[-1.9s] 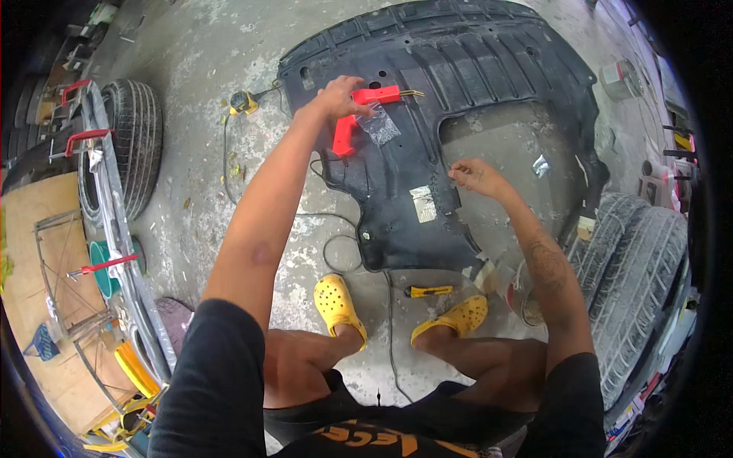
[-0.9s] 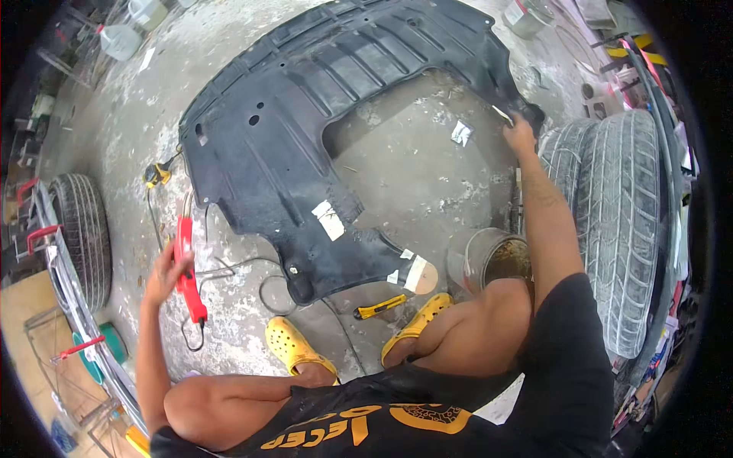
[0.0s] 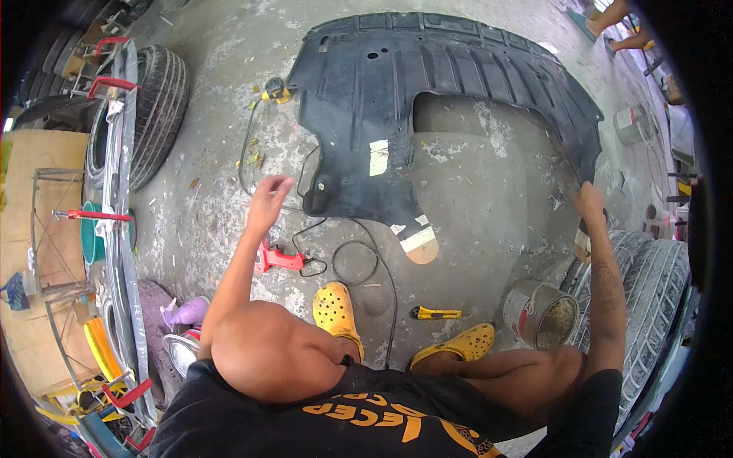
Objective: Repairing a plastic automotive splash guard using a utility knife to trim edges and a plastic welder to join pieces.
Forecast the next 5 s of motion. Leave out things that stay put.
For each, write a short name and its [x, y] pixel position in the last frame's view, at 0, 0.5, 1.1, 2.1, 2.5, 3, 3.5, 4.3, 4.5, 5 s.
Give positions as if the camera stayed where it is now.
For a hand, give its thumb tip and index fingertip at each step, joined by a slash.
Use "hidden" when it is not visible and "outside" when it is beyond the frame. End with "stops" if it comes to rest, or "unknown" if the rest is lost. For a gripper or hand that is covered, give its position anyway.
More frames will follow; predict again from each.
black plastic splash guard: [447, 69] [471, 86] [475, 83] [502, 100] [496, 119] [495, 127] [493, 132] [493, 128] [493, 123] [491, 120]
strip of masking tape: [605, 256] [605, 256] [526, 212] [492, 219] [460, 223] [453, 227] [448, 228] [446, 228] [448, 229] [445, 237]
left hand: [292, 183]/[281, 177] [360, 184]/[338, 137] [334, 145]/[348, 114] [468, 225]/[461, 222] [447, 221]/[442, 224] [434, 233]/[432, 225] [431, 230]/[431, 223] [431, 230]/[438, 221] stops
right hand: [576, 192]/[583, 189] [523, 218]/[535, 229] [514, 197]/[524, 201] [483, 220]/[480, 211] [468, 224]/[460, 203] [455, 223]/[459, 207] [453, 211]/[455, 209] [453, 212]/[453, 207] [453, 212]/[456, 210] [458, 247]/[461, 245]

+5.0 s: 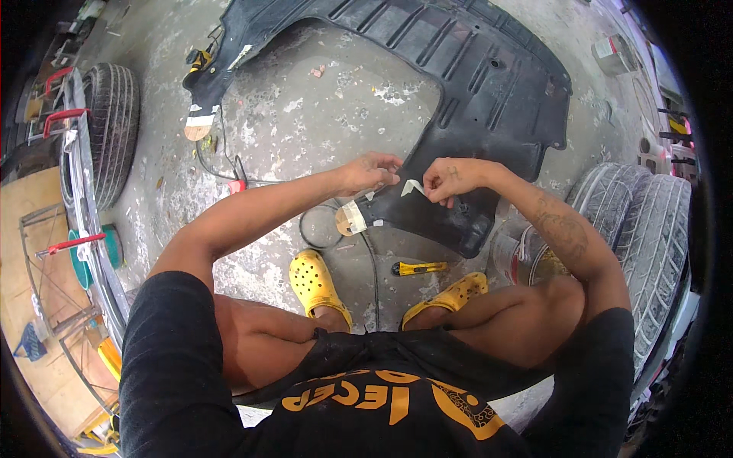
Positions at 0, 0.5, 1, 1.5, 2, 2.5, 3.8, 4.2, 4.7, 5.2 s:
black plastic splash guard: [447, 52] [446, 52] [454, 58] [462, 61] [462, 61] [462, 61] [454, 52] [465, 61] [458, 48] [444, 51]
strip of masking tape: [412, 187] [414, 178] [435, 253] [436, 175] [432, 134] [404, 109] stops
left hand: [398, 182]/[405, 169] [404, 183]/[409, 168] [404, 184]/[412, 156] [415, 120]/[413, 110] outside/[469, 427] outside [364, 206]/[356, 205] [342, 170]/[336, 166] [316, 155]/[314, 158] [232, 96]/[226, 97]
right hand: [431, 196]/[436, 193] [426, 168]/[429, 164] [433, 229]/[432, 225] [438, 127]/[433, 117] [433, 146]/[432, 140] [410, 149]/[403, 134] [558, 137]/[560, 135] [558, 164]/[561, 169] [509, 133]/[511, 126] [376, 157]/[372, 143]

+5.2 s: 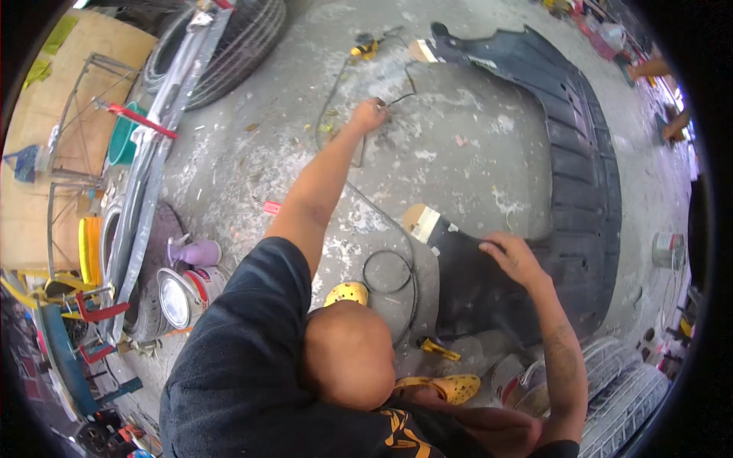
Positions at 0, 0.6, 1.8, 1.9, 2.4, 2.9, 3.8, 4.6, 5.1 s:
black plastic splash guard: [578, 206] [583, 216] [597, 193] [596, 196] [604, 209] [601, 215] [602, 222] [604, 261] [595, 237]
red plastic welder gun: [273, 207] [273, 207] [273, 207] [306, 203] [315, 202] [280, 214] [318, 240] [331, 241] [331, 241]
left hand: [381, 102]/[373, 98] [343, 248]/[340, 247] [285, 201]/[287, 224] [286, 194]/[287, 214] [308, 192]/[300, 201] [275, 211]/[261, 193] [326, 237]/[333, 212] [411, 317]/[424, 312] [422, 355]/[430, 347]
right hand: [481, 249]/[482, 235] [485, 198]/[492, 200] [529, 222]/[528, 210] [521, 215]/[520, 203] [513, 212]/[509, 209] [506, 208]/[503, 207] [506, 230]/[504, 207] [540, 243]/[541, 218] [560, 301]/[567, 283]

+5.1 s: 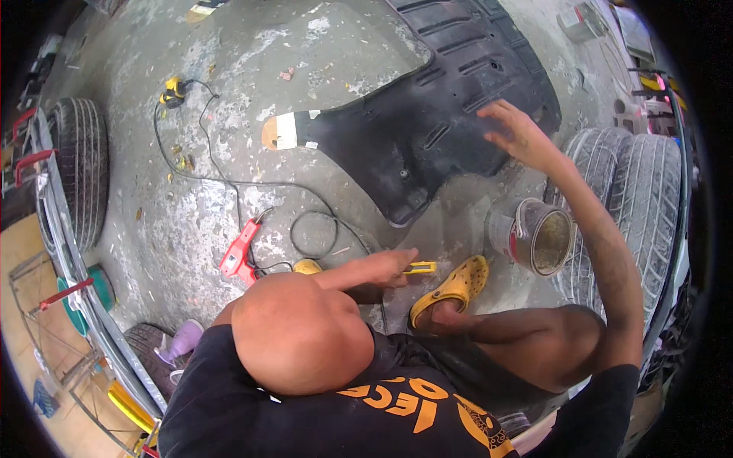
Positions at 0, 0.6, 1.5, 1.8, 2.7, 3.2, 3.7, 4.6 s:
black plastic splash guard: [470, 52] [481, 60] [476, 75] [476, 78] [477, 81] [471, 78] [478, 78] [472, 81]
yellow utility knife: [415, 268] [313, 118] [319, 102] [334, 120] [339, 129] [322, 126] [345, 131] [339, 133]
left hand: [405, 277]/[407, 264] [310, 128]/[301, 118] [333, 116]/[342, 112] [336, 123]/[329, 115] [344, 139]/[331, 127] [329, 136]/[317, 127] [349, 135]/[333, 128] [341, 139]/[324, 134]
right hand: [486, 136]/[478, 114] [368, 82]/[371, 73] [355, 111]/[360, 107] [352, 114]/[357, 111] [353, 116]/[353, 113] [350, 116]/[353, 114] [359, 126]/[361, 120] [353, 130]/[354, 121]

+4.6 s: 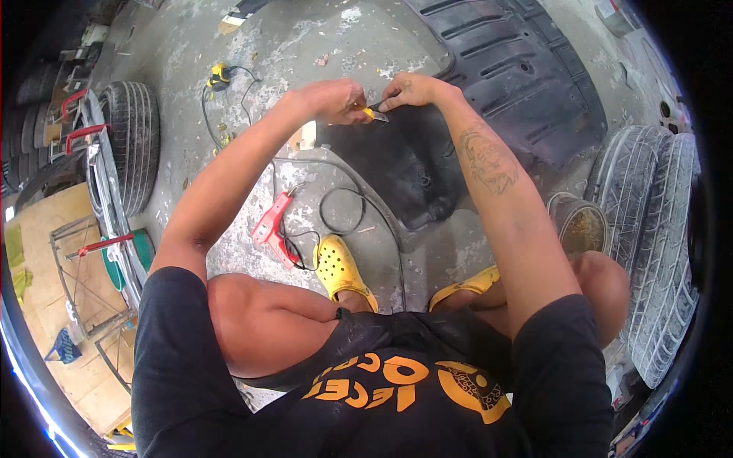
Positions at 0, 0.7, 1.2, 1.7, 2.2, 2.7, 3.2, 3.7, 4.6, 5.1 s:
black plastic splash guard: [498, 63] [503, 70] [495, 62] [500, 65] [498, 64] [496, 61] [503, 59] [468, 79] [596, 65] [587, 51]
yellow utility knife: [365, 113] [368, 156] [352, 117] [354, 115] [354, 118] [350, 113] [311, 80] [300, 64] outside outside
left hand: [366, 119]/[352, 114] [365, 165]/[358, 154] [357, 124]/[345, 115] [358, 124]/[359, 113] [356, 127]/[359, 114] [351, 123]/[360, 110] [332, 83]/[323, 83] [315, 44]/[337, 40] unknown
right hand: [382, 112]/[385, 104] [378, 109]/[380, 100] [386, 117]/[386, 107] [391, 118]/[386, 102] [398, 122]/[385, 97] [392, 123]/[387, 103] [400, 119]/[393, 104] [451, 62]/[433, 37] unknown

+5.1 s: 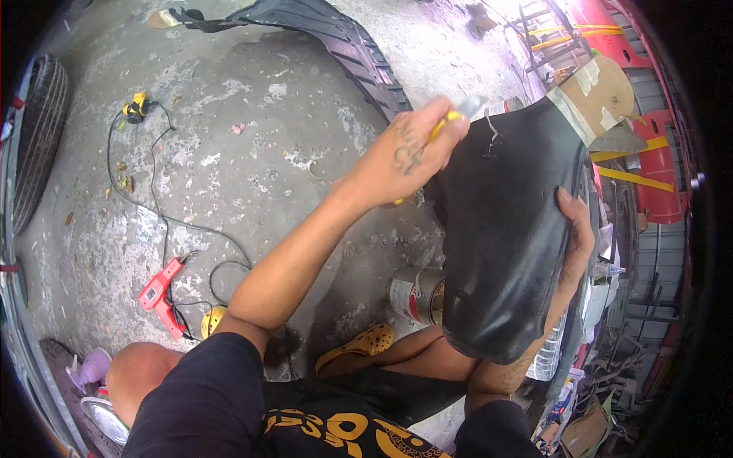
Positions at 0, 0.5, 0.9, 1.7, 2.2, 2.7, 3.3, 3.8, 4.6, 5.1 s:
black plastic splash guard: [487, 195] [496, 197] [495, 196] [502, 207] [498, 213] [496, 211] [494, 212] [490, 202] stops
yellow utility knife: [438, 129] [457, 148] [485, 140] [488, 146] [478, 157] [477, 161] [471, 163] [457, 150] [440, 155] [437, 153]
left hand: [469, 121]/[453, 133] [479, 148]/[461, 143] [486, 152]/[475, 141] [485, 163]/[462, 164] [479, 171]/[457, 169] [476, 181]/[464, 169] [470, 185]/[464, 163] [463, 163]/[457, 148] [475, 163]/[444, 154] [475, 162]/[440, 152]
right hand: [549, 210]/[574, 181] [572, 199]/[567, 175] [577, 198]/[557, 179] [560, 210]/[552, 193] [554, 204]/[542, 199] [556, 205]/[547, 193] [560, 208]/[542, 188] [564, 199]/[543, 183] [566, 196]/[545, 182] [568, 193]/[549, 180]

